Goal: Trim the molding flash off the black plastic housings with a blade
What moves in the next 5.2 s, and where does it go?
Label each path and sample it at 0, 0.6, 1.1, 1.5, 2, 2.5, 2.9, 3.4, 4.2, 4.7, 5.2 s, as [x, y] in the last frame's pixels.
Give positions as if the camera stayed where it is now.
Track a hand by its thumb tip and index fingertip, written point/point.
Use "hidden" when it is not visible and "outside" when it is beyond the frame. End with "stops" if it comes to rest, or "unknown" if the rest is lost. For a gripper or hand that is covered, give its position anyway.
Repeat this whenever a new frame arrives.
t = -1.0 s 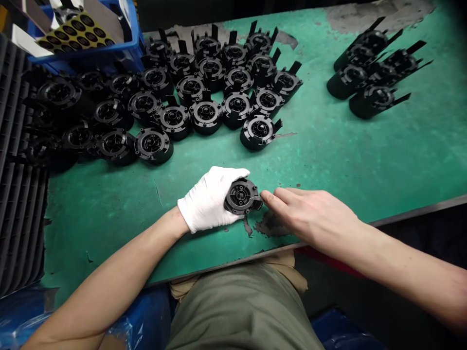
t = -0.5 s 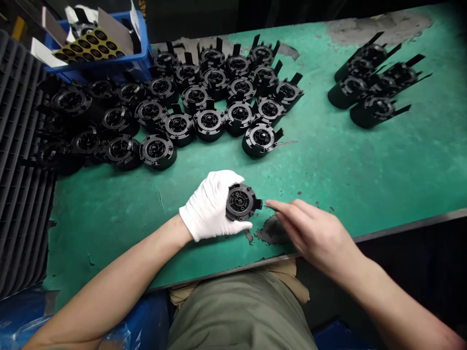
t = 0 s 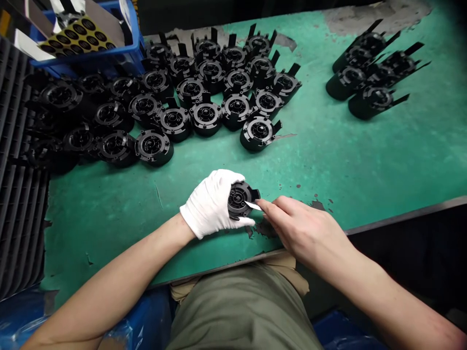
small metal trimming blade: [254, 206] [253, 206] [251, 204] [251, 201] [256, 200] [263, 199] [262, 199] [260, 199] [267, 204] [262, 206] [264, 211]
left hand: [256, 227]/[246, 182] [258, 216]/[234, 180] [254, 206]/[238, 185] [252, 205]/[238, 186] [246, 213]/[242, 167] [247, 227]/[256, 173] [246, 225]/[255, 176] [245, 223]/[255, 177] [262, 225]/[245, 183] [269, 222]/[244, 200] [270, 222]/[244, 204]
right hand: [273, 214]/[260, 205] [260, 221]/[255, 200] [259, 215]/[254, 209] [263, 216]/[260, 212] [291, 209]/[274, 194] [283, 205]/[269, 193] [293, 193]/[269, 193] [288, 193]/[264, 192] [278, 219]/[269, 201] [278, 216]/[268, 199] [273, 229]/[265, 204]

